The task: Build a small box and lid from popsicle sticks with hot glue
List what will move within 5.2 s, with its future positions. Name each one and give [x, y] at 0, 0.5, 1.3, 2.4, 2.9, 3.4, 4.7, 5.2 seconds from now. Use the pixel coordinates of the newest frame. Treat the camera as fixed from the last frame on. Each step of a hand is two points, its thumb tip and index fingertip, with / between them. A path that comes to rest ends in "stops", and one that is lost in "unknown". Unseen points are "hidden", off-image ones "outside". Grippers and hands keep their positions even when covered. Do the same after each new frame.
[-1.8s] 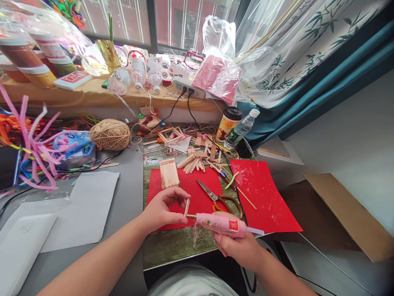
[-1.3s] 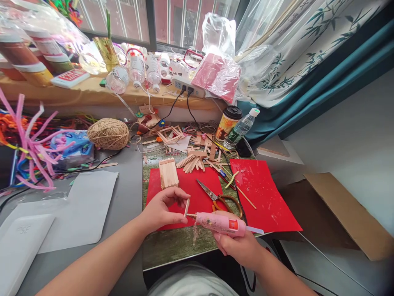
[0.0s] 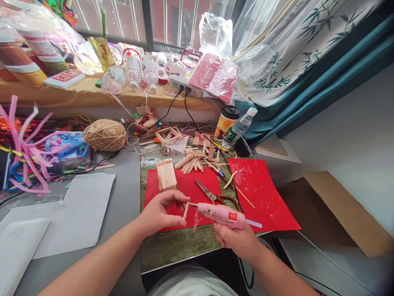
pink hot glue gun: [223, 215] [224, 214] [222, 223] [274, 203] [270, 191] [271, 195] stops
short wooden stick piece: [186, 211] [187, 211] [186, 209] [185, 206] [186, 205] [168, 193] [148, 193] [151, 192]
popsicle stick box: [166, 174] [166, 174] [166, 174] [166, 174] [166, 174] [166, 174] [166, 182] [179, 199]
left hand: [184, 226]/[187, 201] [185, 225]/[188, 202] [185, 222]/[187, 200] [185, 218]/[186, 196] [185, 216]/[187, 196] [172, 203]/[165, 184] [152, 202]/[145, 183] [155, 202]/[148, 185]
right hand: [212, 227]/[207, 221] [213, 225]/[207, 215] [214, 235]/[211, 234] [259, 208]/[251, 195] [260, 193]/[260, 194] [272, 202]/[289, 198] [166, 168]/[171, 164] [183, 207]/[178, 197]

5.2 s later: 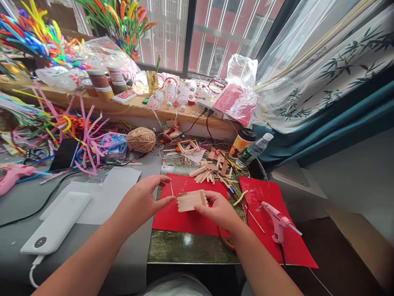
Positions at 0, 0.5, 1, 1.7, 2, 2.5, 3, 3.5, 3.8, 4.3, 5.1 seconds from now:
short wooden stick piece: [172, 189] hidden hidden hidden hidden hidden [180, 204] [180, 203] [179, 203] [178, 203] [183, 201]
left hand: [174, 197]/[170, 183] [174, 214]/[179, 201] [174, 213]/[179, 203] [172, 213]/[177, 203] [174, 213]/[178, 202] [174, 213]/[181, 199] [179, 216]/[184, 193] [184, 202]/[184, 205] [185, 205]/[183, 207] [183, 201]/[181, 207] [185, 205]/[183, 209]
right hand: [195, 207]/[191, 199] [194, 217]/[188, 203] [192, 215]/[186, 203] [192, 215]/[186, 201] [192, 214]/[186, 202] [193, 213]/[187, 201] [195, 212]/[189, 201] [195, 214]/[190, 201] [194, 214]/[189, 203] [194, 214]/[188, 203] [197, 210]/[192, 198]

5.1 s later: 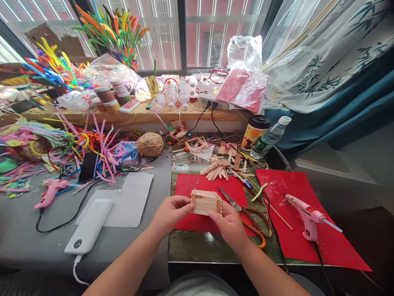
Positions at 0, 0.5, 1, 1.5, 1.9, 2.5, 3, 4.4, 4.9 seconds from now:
popsicle stick box: [206, 203] [208, 197] [204, 193] [201, 190] [204, 188] [205, 188] [209, 191] [206, 190] [200, 189]
left hand: [195, 205]/[195, 210] [198, 202]/[198, 202] [191, 197]/[193, 196] [188, 195]/[190, 200] [192, 199]/[195, 202] [195, 199]/[196, 202] [199, 201]/[198, 205] [196, 201]/[199, 201] [192, 198]/[195, 199]
right hand: [208, 210]/[202, 198] [211, 203]/[205, 191] [215, 198]/[206, 188] [212, 204]/[202, 195] [215, 200]/[206, 193] [218, 198]/[209, 191] [221, 194]/[212, 190] [217, 195]/[209, 190] [210, 198]/[205, 191]

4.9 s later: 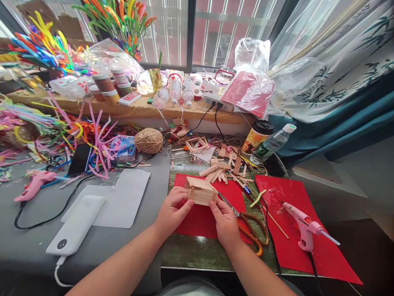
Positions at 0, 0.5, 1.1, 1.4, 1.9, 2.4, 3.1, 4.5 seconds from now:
left hand: [192, 200]/[194, 202] [190, 197]/[194, 200] [191, 200]/[192, 206] [191, 199]/[192, 205] [193, 202]/[195, 205] [185, 194]/[191, 197] [187, 198]/[189, 195] [193, 208]/[188, 181]
right hand: [211, 202]/[206, 194] [210, 203]/[205, 193] [215, 205]/[208, 197] [217, 206]/[208, 197] [218, 205]/[211, 194] [215, 210]/[210, 207] [211, 210]/[208, 204] [208, 215]/[202, 207]

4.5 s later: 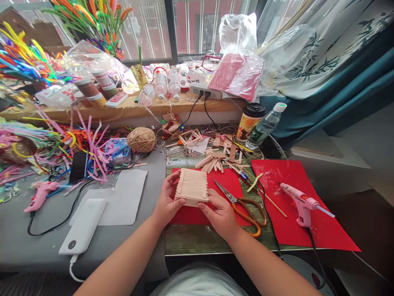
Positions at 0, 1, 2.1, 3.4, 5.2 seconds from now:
popsicle stick box: [192, 187] [194, 180] [194, 179] [194, 179] [192, 182]
left hand: [185, 200]/[179, 175] [186, 193]/[186, 191] [187, 191]/[186, 187] [187, 191]/[186, 186] [199, 193]/[181, 166]
right hand: [200, 204]/[193, 198] [202, 193]/[198, 190] [203, 191]/[204, 186] [204, 191]/[205, 185] [198, 200]/[204, 178]

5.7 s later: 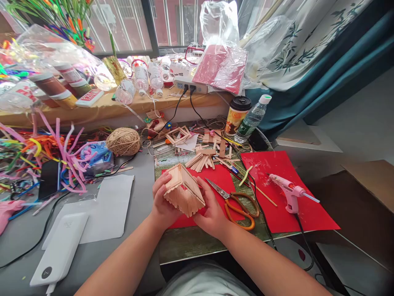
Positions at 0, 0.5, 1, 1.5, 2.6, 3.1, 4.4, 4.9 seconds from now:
popsicle stick box: [183, 190] [180, 185] [176, 175] [180, 180] [187, 187] [162, 170] stops
long popsicle stick: hidden hidden hidden hidden hidden hidden [195, 183] [186, 203]
left hand: [193, 205]/[161, 186] [191, 199]/[162, 168] [178, 186]/[168, 165] [186, 199]/[165, 168] [174, 183]/[171, 193] [152, 169]/[156, 168] [182, 198]/[180, 182] [185, 235]/[191, 185]
right hand: [190, 212]/[199, 179] [192, 205]/[199, 179] [192, 200]/[193, 185] [189, 201]/[187, 195] [198, 192]/[196, 196] [195, 196]/[190, 194] [195, 178]/[192, 177] [187, 198]/[185, 195]

